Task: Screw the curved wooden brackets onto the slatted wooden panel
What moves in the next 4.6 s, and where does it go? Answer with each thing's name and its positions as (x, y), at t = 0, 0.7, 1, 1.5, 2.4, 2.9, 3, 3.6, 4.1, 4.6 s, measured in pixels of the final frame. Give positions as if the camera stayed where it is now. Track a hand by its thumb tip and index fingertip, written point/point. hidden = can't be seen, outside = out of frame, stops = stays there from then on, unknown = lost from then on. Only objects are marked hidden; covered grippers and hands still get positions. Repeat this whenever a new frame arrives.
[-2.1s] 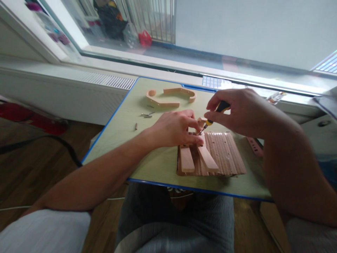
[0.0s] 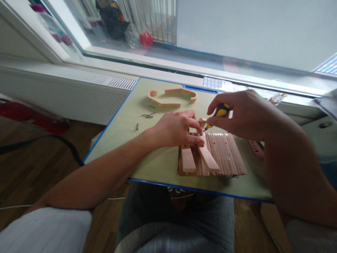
right hand: (212, 119)/(210, 118) (205, 118)/(215, 120) (205, 119)/(214, 117) (219, 121)/(206, 111) (211, 117)/(213, 116) (215, 122)/(209, 113) (214, 122)/(209, 111) (208, 120)/(213, 116) (212, 122)/(203, 111) (206, 117)/(205, 113)

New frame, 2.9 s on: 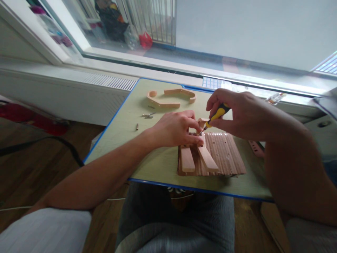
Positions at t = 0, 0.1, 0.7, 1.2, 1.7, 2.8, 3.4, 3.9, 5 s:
left hand: (202, 143)/(199, 134) (202, 143)/(199, 134) (202, 143)/(200, 134) (202, 143)/(200, 134) (201, 143)/(200, 134) (202, 143)/(200, 135) (202, 143)/(200, 135) (204, 143)/(200, 134) (213, 118)/(206, 113)
right hand: (214, 122)/(208, 113) (213, 122)/(208, 111) (207, 120)/(211, 116) (211, 122)/(202, 111) (205, 117)/(204, 113) (209, 118)/(203, 110) (197, 116)/(210, 116) (206, 120)/(210, 117) (204, 122)/(218, 119)

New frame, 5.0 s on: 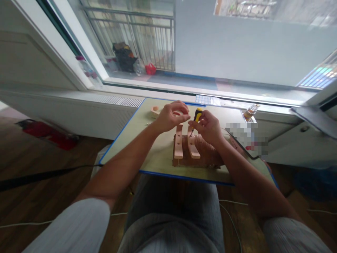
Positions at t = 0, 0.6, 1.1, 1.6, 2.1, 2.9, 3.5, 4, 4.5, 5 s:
left hand: (192, 119)/(189, 118) (201, 120)/(194, 112) (199, 117)/(195, 112) (197, 114)/(198, 112) (198, 117)/(196, 112) (198, 116)/(194, 113) (197, 116)/(197, 113) (197, 118)/(196, 111) stops

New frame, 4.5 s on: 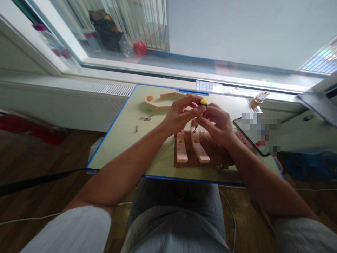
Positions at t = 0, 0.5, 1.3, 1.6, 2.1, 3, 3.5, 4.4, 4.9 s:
left hand: (205, 111)/(204, 104) (206, 113)/(203, 103) (204, 110)/(203, 104) (208, 115)/(202, 106) (207, 115)/(203, 106) (208, 119)/(202, 107) (206, 115)/(204, 105) (207, 117)/(203, 107) (205, 114)/(204, 106)
right hand: (195, 119)/(199, 119) (194, 118)/(205, 120) (195, 118)/(203, 121) (194, 119)/(207, 119) (195, 119)/(198, 118) (196, 120)/(206, 121) (197, 118)/(197, 118) (194, 119)/(208, 121) (197, 118)/(200, 121)

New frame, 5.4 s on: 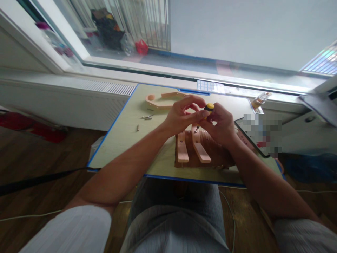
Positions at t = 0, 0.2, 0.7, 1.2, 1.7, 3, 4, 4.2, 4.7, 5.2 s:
right hand: (197, 119)/(209, 121) (197, 119)/(210, 122) (198, 119)/(199, 120) (197, 119)/(207, 121) (198, 120)/(199, 120) (199, 119)/(200, 120) (198, 118)/(200, 121) (196, 119)/(205, 121) (197, 119)/(202, 123) (195, 118)/(205, 122)

